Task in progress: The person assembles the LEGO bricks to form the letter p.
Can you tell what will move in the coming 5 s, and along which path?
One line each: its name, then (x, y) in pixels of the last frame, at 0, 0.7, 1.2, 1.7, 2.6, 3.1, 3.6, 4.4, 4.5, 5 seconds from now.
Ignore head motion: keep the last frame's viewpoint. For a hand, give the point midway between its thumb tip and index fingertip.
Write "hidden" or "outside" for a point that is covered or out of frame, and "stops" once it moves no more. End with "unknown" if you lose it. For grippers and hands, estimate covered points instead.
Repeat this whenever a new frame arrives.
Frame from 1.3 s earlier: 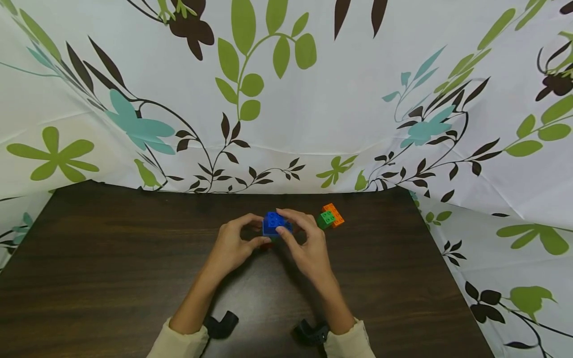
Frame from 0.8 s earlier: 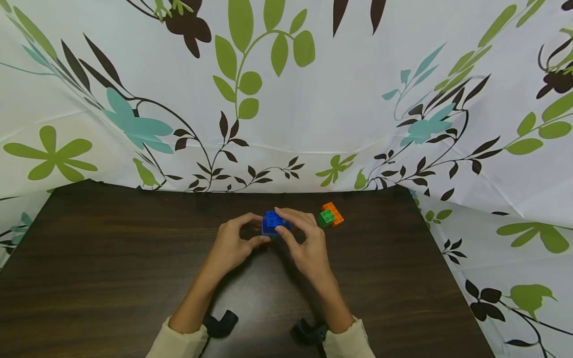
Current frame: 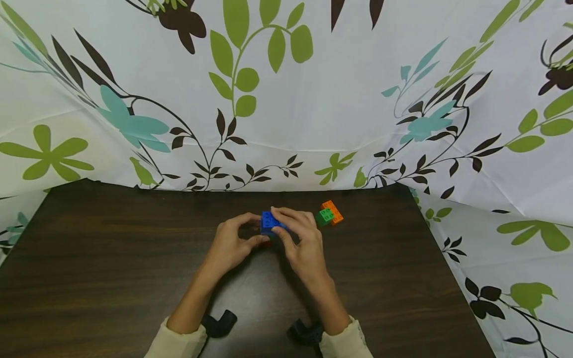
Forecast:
right hand: (268, 221) (267, 221) (267, 221) (267, 220) (283, 212) (298, 208) (325, 208) (326, 216) stops

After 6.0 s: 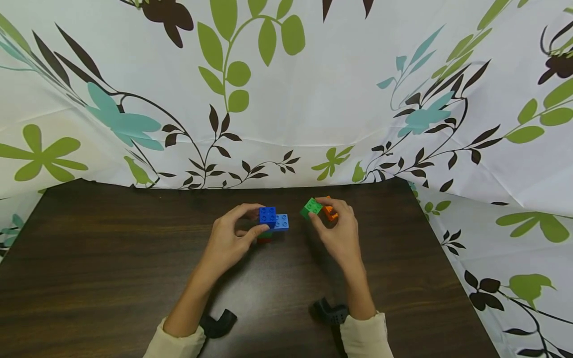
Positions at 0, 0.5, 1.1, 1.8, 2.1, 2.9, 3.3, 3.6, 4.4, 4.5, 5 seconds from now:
green square LEGO brick: (312, 209) (306, 209) (300, 211) (293, 214) stops
right hand: (312, 208) (306, 209) (299, 211) (292, 214) stops

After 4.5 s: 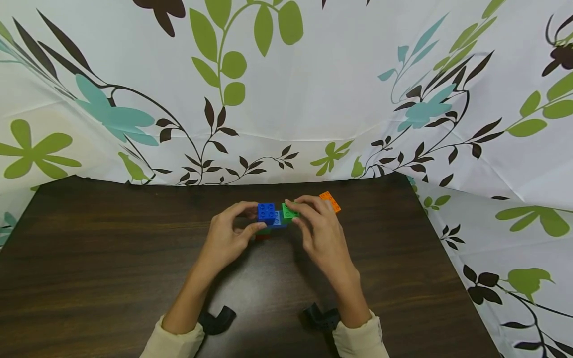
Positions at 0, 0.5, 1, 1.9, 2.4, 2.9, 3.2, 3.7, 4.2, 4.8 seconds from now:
right hand: (287, 212) (286, 212) (286, 212) (312, 207) (325, 207) (332, 208) (333, 210) (333, 210) (333, 210) (333, 206)

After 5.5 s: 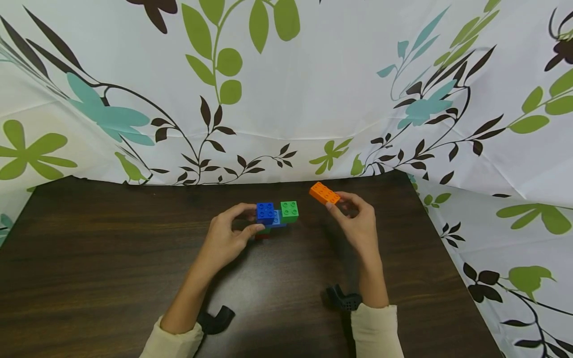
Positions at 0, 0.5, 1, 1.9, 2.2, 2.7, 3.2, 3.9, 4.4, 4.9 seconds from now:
orange rectangular LEGO brick: (324, 194) (322, 192) (311, 191) (284, 200) (280, 203) (277, 206) stops
right hand: (330, 200) (329, 198) (319, 196) (292, 202) (288, 203) (286, 205) (285, 206) (285, 204) (289, 204) (285, 207)

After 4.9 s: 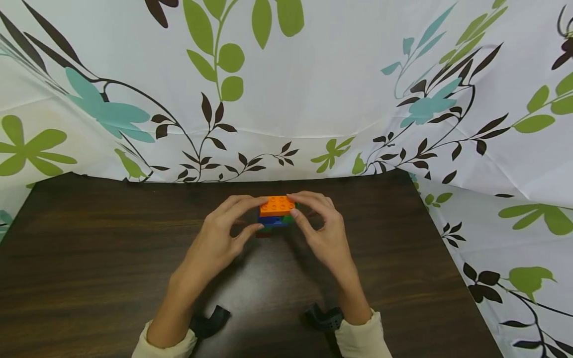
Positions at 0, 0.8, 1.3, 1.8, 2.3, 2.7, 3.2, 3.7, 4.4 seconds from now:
dark blue square LEGO brick: (266, 219) (266, 219) (266, 219) (266, 219) (266, 219) (266, 219) (264, 219) (263, 213) (256, 207)
green square LEGO brick: (288, 219) (288, 219) (288, 219) (288, 219) (288, 219) (288, 219) (290, 214) (288, 212) (280, 207)
orange rectangular LEGO brick: (278, 206) (277, 205) (276, 206) (276, 206) (277, 206) (276, 205) (274, 205) (273, 196) (265, 192)
stack of red, green and light blue LEGO bricks: (269, 228) (269, 228) (269, 228) (269, 228) (269, 228) (269, 228) (264, 230) (260, 231) (255, 237)
left hand: (260, 217) (260, 219) (260, 219) (260, 219) (259, 219) (259, 218) (257, 216) (249, 204) (245, 207)

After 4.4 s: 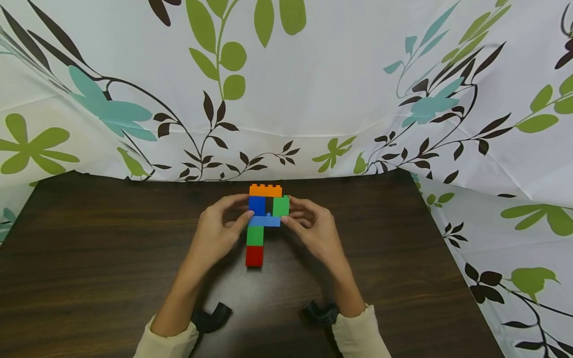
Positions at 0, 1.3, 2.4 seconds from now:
left hand: (246, 206) (245, 219) (246, 220)
right hand: (282, 211) (276, 215) (274, 221)

